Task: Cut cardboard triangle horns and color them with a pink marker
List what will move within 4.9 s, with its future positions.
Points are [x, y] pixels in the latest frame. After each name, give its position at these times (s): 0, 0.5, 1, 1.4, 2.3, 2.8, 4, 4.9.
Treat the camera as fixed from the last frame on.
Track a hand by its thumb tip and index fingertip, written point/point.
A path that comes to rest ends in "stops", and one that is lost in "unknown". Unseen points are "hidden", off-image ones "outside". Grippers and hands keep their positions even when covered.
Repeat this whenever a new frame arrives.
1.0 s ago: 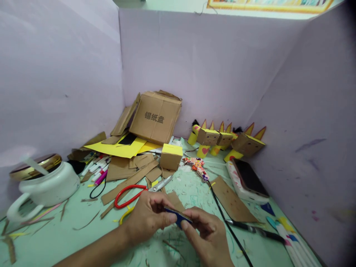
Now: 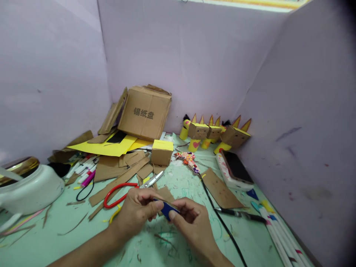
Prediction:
cardboard triangle with one blue side: [167, 208] [175, 198] [161, 202] [168, 204] [168, 212] [163, 208] [163, 213] [162, 219]
left hand: [165, 204]/[165, 210] [168, 200]/[166, 194] [165, 201]/[160, 209] [166, 204]/[160, 212] [170, 203]/[162, 208] [167, 196]/[155, 200] [168, 201]/[155, 205] [170, 206]/[158, 208]
right hand: [168, 211]/[167, 211] [182, 207]/[178, 205] [169, 213]/[165, 212] [179, 197]/[173, 199] [167, 218]/[167, 218] [172, 205]/[163, 212] [165, 215]/[165, 216] [163, 219]/[164, 221]

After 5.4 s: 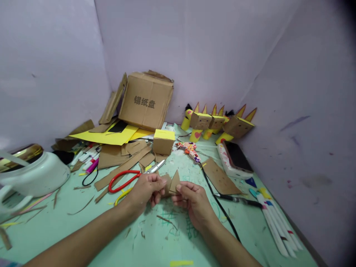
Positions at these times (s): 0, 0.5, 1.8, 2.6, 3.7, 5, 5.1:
cardboard triangle with one blue side: [174, 185] [175, 184] [173, 188] [166, 194] [165, 197] [169, 192] [169, 192]
left hand: [170, 178]/[163, 190] [173, 183]/[165, 192] [175, 189]/[165, 196] [172, 185]/[166, 191] [169, 183]/[166, 190] [173, 191]/[165, 191] [172, 191]/[166, 191]
right hand: [175, 185]/[175, 187] [176, 184]/[175, 184] [174, 189]/[175, 192] [168, 196]/[164, 200] [166, 199]/[166, 200] [171, 193]/[169, 195] [170, 193]/[169, 196]

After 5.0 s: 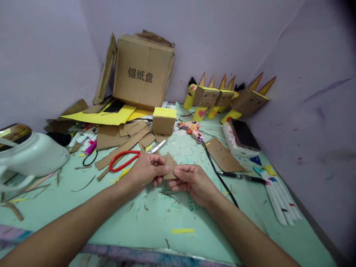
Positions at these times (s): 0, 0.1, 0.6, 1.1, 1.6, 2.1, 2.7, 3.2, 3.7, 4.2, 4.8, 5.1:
cardboard triangle with one blue side: [170, 170] [169, 170] [169, 170] [169, 170] [170, 170] [173, 170] [174, 190] [167, 172] [176, 182] [170, 174] [173, 165] [173, 165]
left hand: [174, 169]/[166, 169] [173, 169]/[166, 169] [172, 169]/[165, 168] [171, 170]/[164, 170] [173, 166]/[167, 169] [172, 158]/[168, 166] [175, 189]/[176, 184] [167, 170]/[164, 170] [174, 177]/[178, 168] [170, 172]/[169, 173] [173, 168]/[168, 170] [173, 169]/[168, 172]
right hand: [171, 170]/[170, 173] [171, 171]/[170, 174] [171, 171]/[172, 174] [170, 171]/[170, 172] [169, 172]/[174, 172] [174, 172]/[170, 174] [180, 195]/[174, 197] [177, 165]/[171, 167] [177, 180]/[169, 180] [178, 160]/[172, 167] [174, 167]/[177, 164] [174, 167]/[177, 164]

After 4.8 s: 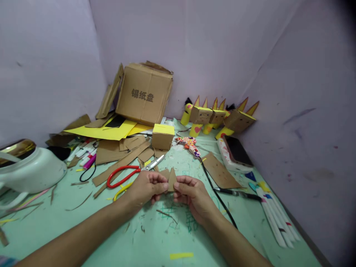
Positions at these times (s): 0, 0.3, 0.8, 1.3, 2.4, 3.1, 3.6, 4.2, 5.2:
cardboard triangle with one blue side: [172, 182] [172, 182] [172, 181] [173, 179] [173, 179] [170, 182] [166, 190] [170, 186] [168, 184]
left hand: [172, 185]/[166, 187] [172, 186]/[167, 189] [173, 185]/[168, 186] [174, 183]/[170, 189] [175, 185]/[170, 189] [174, 184]/[168, 185] [169, 181]/[163, 182] [169, 181]/[164, 179] [168, 179]/[160, 180]
right hand: [173, 184]/[176, 181] [173, 184]/[176, 181] [173, 182]/[174, 179] [174, 181]/[178, 180] [171, 183]/[174, 180] [168, 189]/[172, 185] [164, 198]/[167, 187] [169, 194]/[170, 195] [171, 186]/[169, 189]

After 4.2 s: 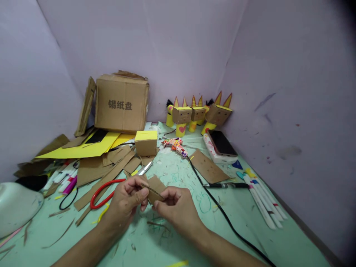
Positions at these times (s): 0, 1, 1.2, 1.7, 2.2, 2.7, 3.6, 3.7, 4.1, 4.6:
cardboard triangle with one blue side: [154, 195] [153, 194] [153, 194] [149, 198] [149, 205] [148, 207] [156, 194] [156, 194] [156, 195] [154, 199]
left hand: [150, 191]/[146, 189] [151, 188]/[144, 190] [152, 187]/[144, 190] [150, 199]/[146, 200] [150, 205]/[153, 208] [151, 207]/[150, 212] [150, 198]/[155, 199] [149, 197]/[154, 198] [149, 196]/[152, 200] [145, 202]/[146, 205]
right hand: [155, 203]/[156, 205] [157, 194]/[155, 198] [156, 193]/[156, 199] [160, 203]/[152, 206] [159, 207]/[150, 210] [155, 210]/[149, 206] [161, 196]/[160, 194] [161, 195]/[160, 195] [159, 196]/[159, 195] [158, 200]/[158, 203]

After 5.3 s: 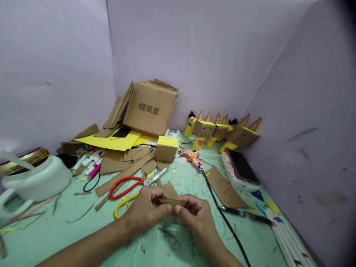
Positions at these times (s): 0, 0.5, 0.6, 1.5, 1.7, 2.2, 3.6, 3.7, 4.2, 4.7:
cardboard triangle with one blue side: [172, 203] [173, 202] [174, 202] [173, 198] [173, 196] [170, 203] [173, 195] [172, 196] [171, 205] [173, 204]
left hand: [172, 207]/[168, 211] [172, 203]/[167, 204] [171, 202]/[167, 204] [169, 196]/[162, 199] [170, 195]/[162, 199] [169, 197]/[164, 198] [176, 200]/[172, 201] [176, 200]/[173, 204] [174, 202]/[168, 204] [170, 206]/[171, 203]
right hand: [175, 206]/[173, 207] [173, 204]/[172, 202] [174, 204]/[171, 202] [175, 204]/[173, 205] [176, 203]/[171, 204] [172, 209]/[174, 209] [171, 204]/[171, 207] [169, 207]/[170, 209] [170, 209]/[171, 215] [176, 212]/[177, 213]

